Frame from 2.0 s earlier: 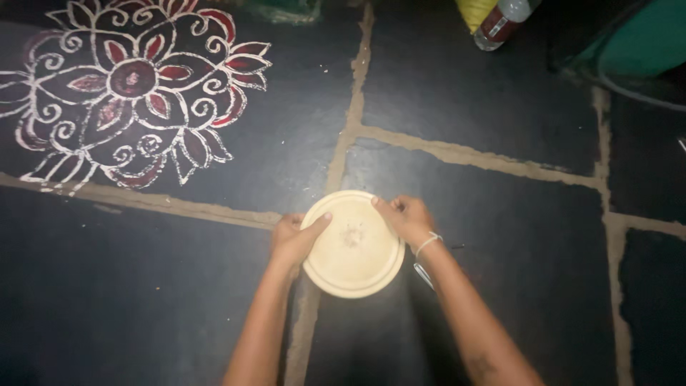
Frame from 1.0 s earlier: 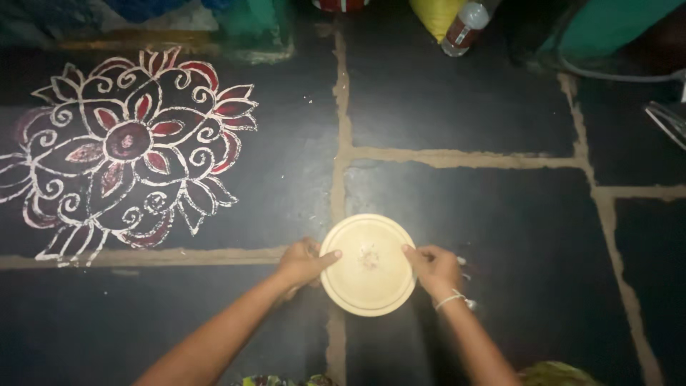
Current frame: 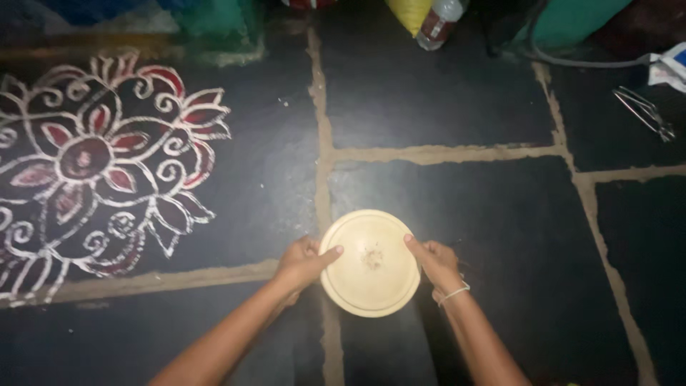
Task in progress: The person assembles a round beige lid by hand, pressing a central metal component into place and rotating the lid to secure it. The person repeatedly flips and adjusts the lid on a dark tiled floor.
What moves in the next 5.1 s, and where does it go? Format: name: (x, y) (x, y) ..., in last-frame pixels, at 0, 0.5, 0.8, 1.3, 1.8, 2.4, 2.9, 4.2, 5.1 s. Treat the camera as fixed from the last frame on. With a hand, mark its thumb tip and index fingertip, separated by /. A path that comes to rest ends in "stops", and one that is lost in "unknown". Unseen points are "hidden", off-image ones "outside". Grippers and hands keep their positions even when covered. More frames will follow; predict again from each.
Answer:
round beige metal housing with shaft: (370, 263) (370, 268) (371, 269) (373, 271) (369, 270) (370, 274) (367, 267) (380, 259) (382, 251)
left hand: (342, 248)/(329, 252) (342, 253)/(326, 254) (342, 254)/(326, 260) (340, 258)/(326, 257) (340, 257)/(324, 258) (340, 260)/(324, 256) (336, 224)/(329, 238) (337, 231)/(342, 240) (339, 248)/(348, 230)
right hand: (408, 240)/(413, 258) (410, 244)/(412, 261) (410, 245)/(413, 263) (418, 253)/(420, 268) (411, 251)/(413, 267) (413, 259)/(414, 272) (419, 242)/(395, 249) (440, 242)/(407, 242) (435, 232)/(424, 232)

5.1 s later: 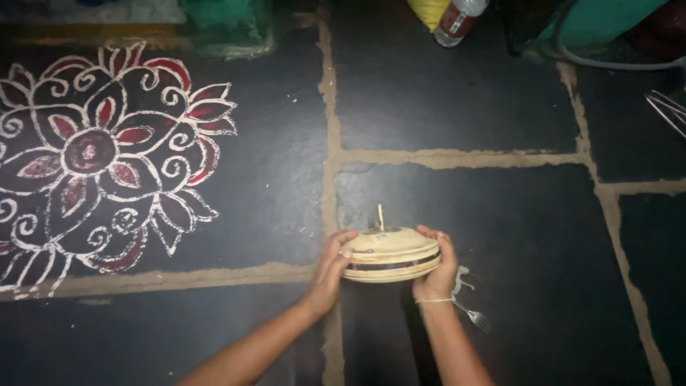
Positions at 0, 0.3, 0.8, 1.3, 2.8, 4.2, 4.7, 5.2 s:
round beige metal housing with shaft: (388, 255) (396, 262) (396, 276) (396, 278) (397, 267) (396, 266) (399, 270) (396, 273)
left hand: (345, 252)/(354, 234) (355, 269)/(360, 239) (383, 324)/(371, 260) (378, 339)/(370, 264) (384, 310)/(387, 259) (385, 310)/(378, 263) (388, 312)/(375, 253) (395, 318)/(396, 281)
right hand: (442, 236)/(432, 236) (448, 247)/(434, 242) (451, 259)/(433, 251) (450, 264)/(433, 252) (456, 246)/(439, 247) (457, 243)/(438, 239) (457, 243)/(434, 238) (461, 241)/(434, 236)

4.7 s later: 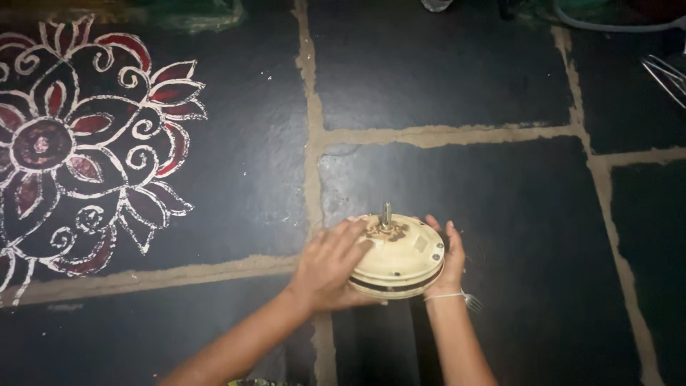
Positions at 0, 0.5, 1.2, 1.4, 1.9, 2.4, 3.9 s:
round beige metal housing with shaft: (392, 255) (389, 258) (400, 218) (395, 205) (384, 211) (394, 202) (342, 208)
left hand: (382, 301)/(366, 240) (390, 308)/(390, 269) (413, 251)/(386, 208) (408, 240)/(386, 190) (402, 172)/(402, 151) (436, 201)/(429, 186) (357, 193)/(347, 158)
right hand: (451, 223)/(426, 218) (455, 221)/(426, 217) (389, 255)/(423, 227) (387, 240)/(411, 207) (400, 217)/(413, 180) (448, 188)/(432, 167) (377, 199)/(374, 175)

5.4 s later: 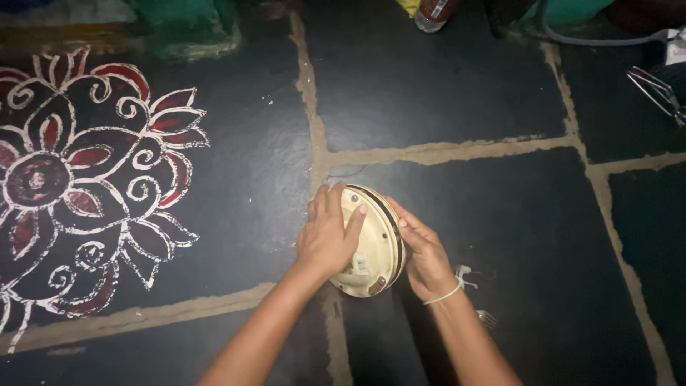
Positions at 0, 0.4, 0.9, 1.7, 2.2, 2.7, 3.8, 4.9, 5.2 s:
round beige metal housing with shaft: (359, 241) (364, 241) (359, 241) (354, 235) (358, 231) (376, 240) (372, 231) (370, 238) (369, 239)
left hand: (362, 209)/(339, 182) (373, 207)/(347, 186) (383, 221)/(352, 191) (350, 193)/(340, 181) (326, 206)/(319, 196) (369, 215)/(365, 204) (359, 205)/(348, 208) (362, 198)/(348, 210) (362, 194)/(347, 205)
right hand: (399, 220)/(386, 202) (405, 221)/(391, 204) (394, 218)/(377, 202) (383, 228)/(383, 212) (375, 234)/(388, 203) (385, 242)/(394, 212) (393, 195)/(386, 199) (398, 191)/(395, 200) (395, 180)/(390, 197)

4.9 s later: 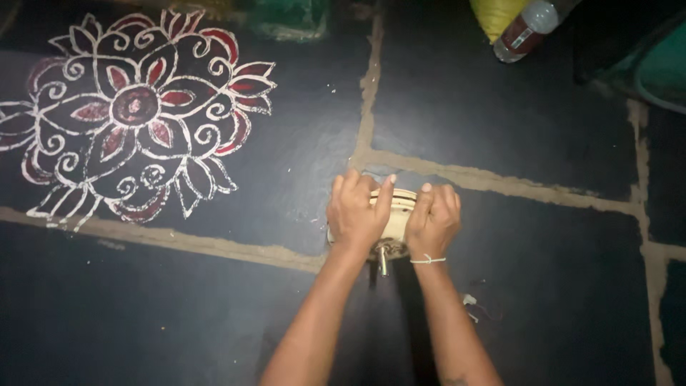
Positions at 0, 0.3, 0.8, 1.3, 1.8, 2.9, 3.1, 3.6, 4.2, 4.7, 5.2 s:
round beige metal housing with shaft: (388, 223) (388, 224) (387, 220) (389, 227) (386, 224) (392, 277) (391, 278) (388, 284) (390, 283) (393, 282) (397, 273)
left hand: (392, 182)/(376, 192) (393, 178)/(377, 187) (386, 175)/(375, 189) (378, 183)/(370, 194) (374, 173)/(365, 186) (368, 211)/(365, 224) (368, 210)/(364, 225) (370, 213)/(357, 236) (364, 220)/(359, 239) (412, 204)/(400, 210) (364, 233)/(349, 244)
right hand: (428, 186)/(424, 197) (429, 176)/(420, 194) (425, 175)/(422, 191) (439, 194)/(422, 200) (436, 182)/(421, 199) (418, 214)/(420, 232) (414, 219)/(417, 234) (412, 228)/(416, 237) (412, 230)/(413, 239) (451, 259)/(444, 266) (438, 235)/(435, 248)

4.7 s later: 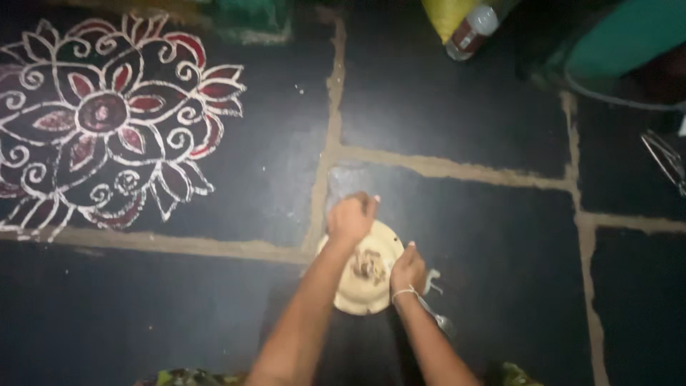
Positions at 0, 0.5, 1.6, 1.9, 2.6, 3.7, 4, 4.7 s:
round beige metal housing with shaft: (362, 267) (365, 258) (368, 257) (373, 257) (364, 263) (365, 257) (363, 265) (367, 260)
left hand: (375, 196)/(365, 201) (333, 224)/(320, 236) (339, 214)/(327, 214) (337, 224)/(326, 231) (339, 225)/(328, 237) (332, 224)/(327, 241) (329, 227)/(328, 240) (328, 231)/(322, 241)
right hand: (412, 242)/(408, 249) (400, 222)/(399, 234) (411, 258)/(418, 251) (412, 231)/(418, 229) (398, 225)/(389, 243) (389, 207)/(396, 227) (391, 216)/(398, 240) (404, 192)/(436, 176)

